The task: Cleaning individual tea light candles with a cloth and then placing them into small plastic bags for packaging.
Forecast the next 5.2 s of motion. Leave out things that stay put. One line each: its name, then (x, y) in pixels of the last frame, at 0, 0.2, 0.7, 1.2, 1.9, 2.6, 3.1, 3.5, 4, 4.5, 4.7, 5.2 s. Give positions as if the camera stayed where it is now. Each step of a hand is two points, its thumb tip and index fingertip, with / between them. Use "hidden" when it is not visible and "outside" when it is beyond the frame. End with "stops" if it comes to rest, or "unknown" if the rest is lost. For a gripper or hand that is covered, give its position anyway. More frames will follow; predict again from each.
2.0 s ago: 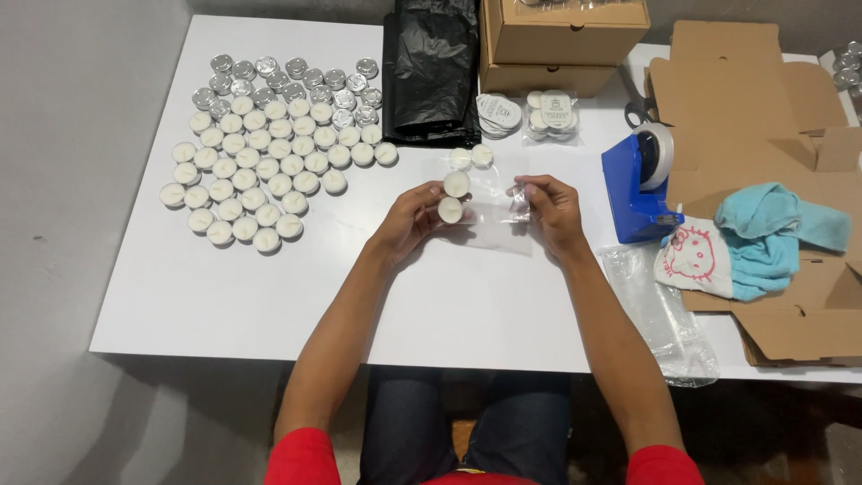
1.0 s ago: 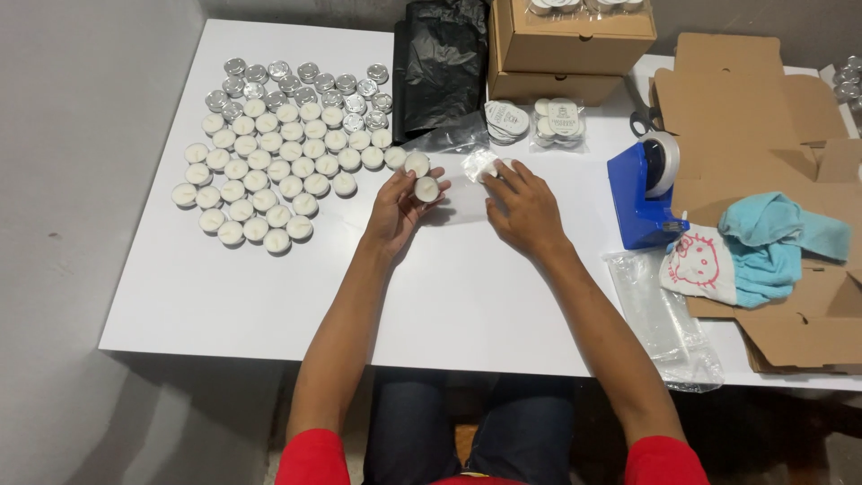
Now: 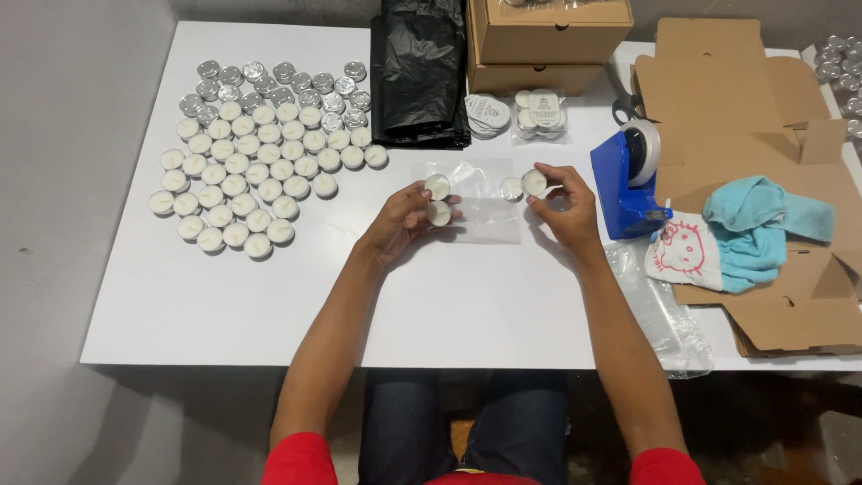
small clear plastic bag with tea lights: (471, 202) (478, 208) (480, 218) (480, 219) (470, 200) (474, 209) (477, 218) (480, 220) (485, 223) (483, 213) (493, 223) (487, 222)
white tea light candle: (535, 182) (516, 193) (488, 217) (480, 226) (464, 202) (466, 214) (477, 229) (478, 231) (484, 236) (483, 236) (509, 228) (500, 225)
white tea light candle: (512, 187) (512, 187) (512, 187) (512, 187) (511, 190) (527, 188) (493, 205) (486, 204) (480, 211) (475, 210) (482, 224) (474, 224)
left hand: (432, 192)/(449, 188) (439, 199)/(453, 194) (450, 209)/(461, 200) (452, 219)/(458, 201) (438, 200)/(437, 179) (441, 205)/(444, 178) (457, 220)/(469, 198) (458, 222)/(470, 203) (464, 218)/(474, 201) (457, 214)/(463, 195) (466, 222)/(476, 198) (466, 204)/(489, 192)
right hand: (525, 201)/(536, 168) (515, 213)/(522, 180) (497, 233)/(490, 199) (503, 224)/(495, 209) (519, 198)/(523, 180) (521, 204)/(532, 178) (497, 224)/(497, 188) (496, 219)/(497, 194) (535, 207)/(509, 196) (510, 199)/(510, 197) (512, 196)/(514, 194) (511, 191)/(511, 194)

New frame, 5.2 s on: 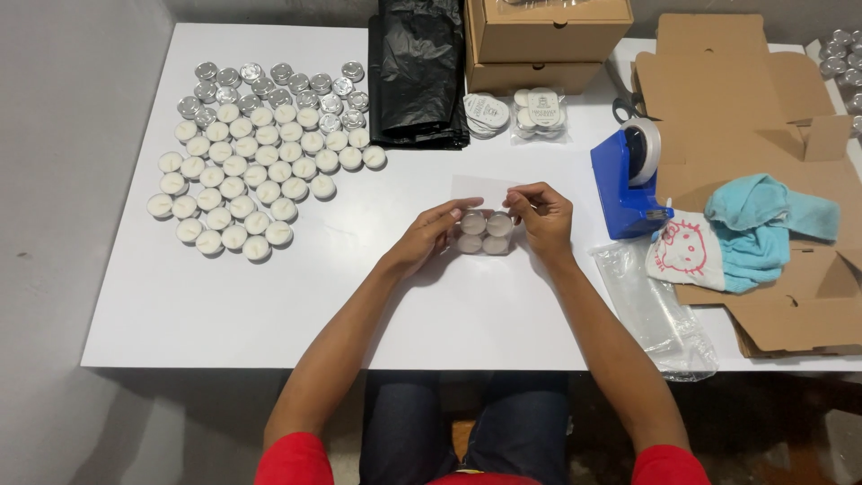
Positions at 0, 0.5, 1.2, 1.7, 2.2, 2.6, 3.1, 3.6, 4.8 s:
small clear plastic bag with tea lights: (485, 222) (481, 223) (469, 216) (467, 216) (472, 218) (472, 219) (472, 221) (469, 222) (477, 204)
white tea light candle: (498, 225) (496, 224) (482, 216) (482, 215) (486, 219) (486, 217) hidden hidden hidden
white tea light candle: (473, 224) (470, 223) (456, 216) (455, 215) (460, 218) (460, 216) hidden hidden hidden
white oval printed label: hidden hidden (487, 113) (485, 116) (497, 120) (478, 170) (473, 207) (468, 225) (476, 214)
left hand: (463, 204)/(487, 192) (458, 208)/(483, 193) (437, 197)/(464, 181) (440, 198)/(464, 182) (448, 203)/(470, 179) (445, 202)/(464, 183) (445, 201)/(466, 184) (444, 199)/(464, 180) (449, 199)/(447, 194)
right hand: (510, 191)/(510, 193) (519, 158)/(506, 162) (502, 133)/(500, 129) (506, 122)/(505, 115) (522, 112)/(521, 101) (496, 151)/(486, 144) (490, 187)/(478, 182) (475, 195)/(472, 201) (492, 194)/(492, 188)

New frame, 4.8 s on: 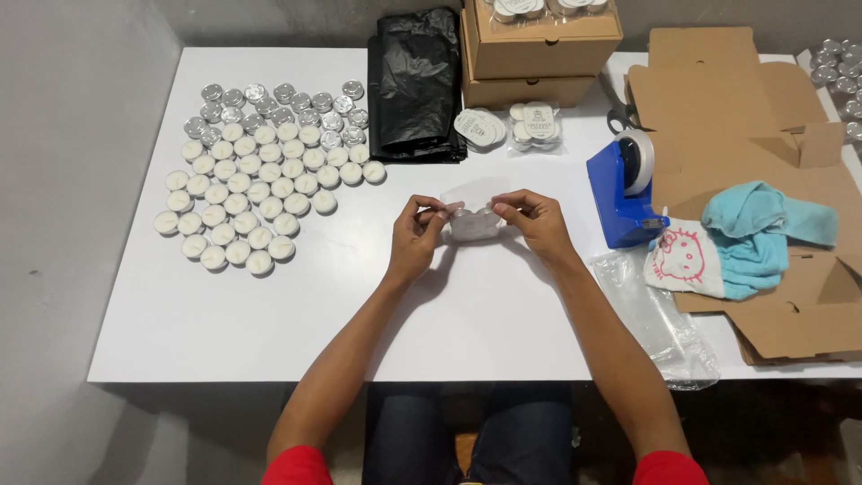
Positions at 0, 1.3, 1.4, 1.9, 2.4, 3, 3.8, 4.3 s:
small clear plastic bag with tea lights: (475, 217) (476, 224) (477, 225) (474, 228) (472, 231) (470, 230) (475, 238) (482, 243)
white oval printed label: (474, 226) (476, 235) (477, 236) (474, 239) hidden hidden (475, 241) (482, 246)
left hand: (447, 212)/(446, 208) (444, 214)/(439, 206) (443, 215)/(439, 204) (444, 219)/(439, 198) (449, 225)/(447, 218) (445, 223)/(443, 210) (451, 235)/(453, 221) (461, 240)/(460, 232)
right hand: (490, 207)/(490, 201) (507, 206)/(516, 195) (509, 206)/(511, 200) (508, 212)/(502, 208) (502, 220)/(500, 211) (494, 225)/(493, 216) (492, 236)/(496, 223) (498, 245)/(503, 228)

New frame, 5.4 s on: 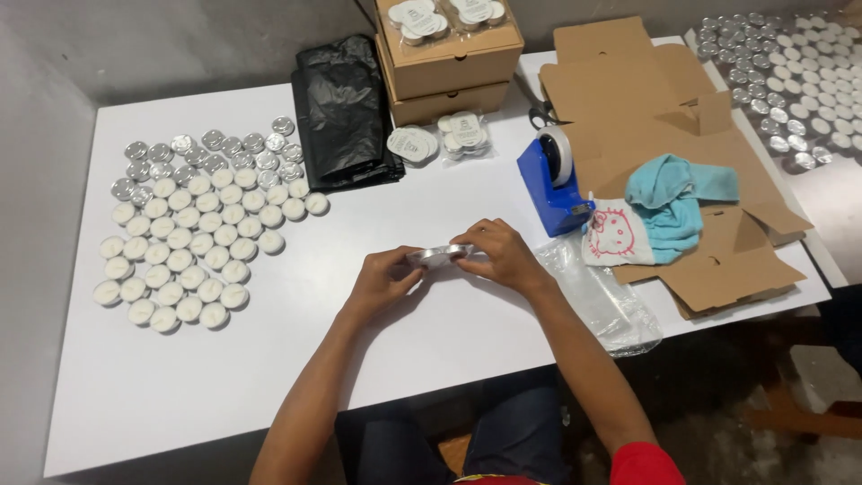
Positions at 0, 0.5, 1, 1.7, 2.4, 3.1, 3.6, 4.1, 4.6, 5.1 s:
small clear plastic bag with tea lights: (439, 256) (444, 261) (441, 258) (443, 258) (443, 263) (451, 269) (448, 269) (453, 269) (434, 246) (461, 180)
white oval printed label: hidden hidden hidden hidden hidden hidden hidden hidden (433, 246) (458, 174)
piece of clear tape: hidden hidden (584, 198) (585, 217) (583, 226) (487, 249) (447, 258) (451, 264) hidden hidden
left hand: (425, 274)/(427, 255) (428, 276)/(429, 261) (425, 273)/(424, 258) (425, 272)/(423, 258) (427, 276)/(425, 260) (442, 277)/(439, 272) (440, 278)/(437, 275) (440, 281)/(437, 279) (422, 257)/(417, 245) (397, 241)/(404, 231)
right hand: (455, 260)/(454, 244) (577, 199)/(586, 198) (582, 198)/(577, 198) (587, 218)/(582, 222) (584, 223)/(580, 221) (492, 251)/(486, 256) (446, 258)/(442, 260) (445, 264)/(454, 238) (445, 250)/(445, 233) (470, 175)/(476, 162)

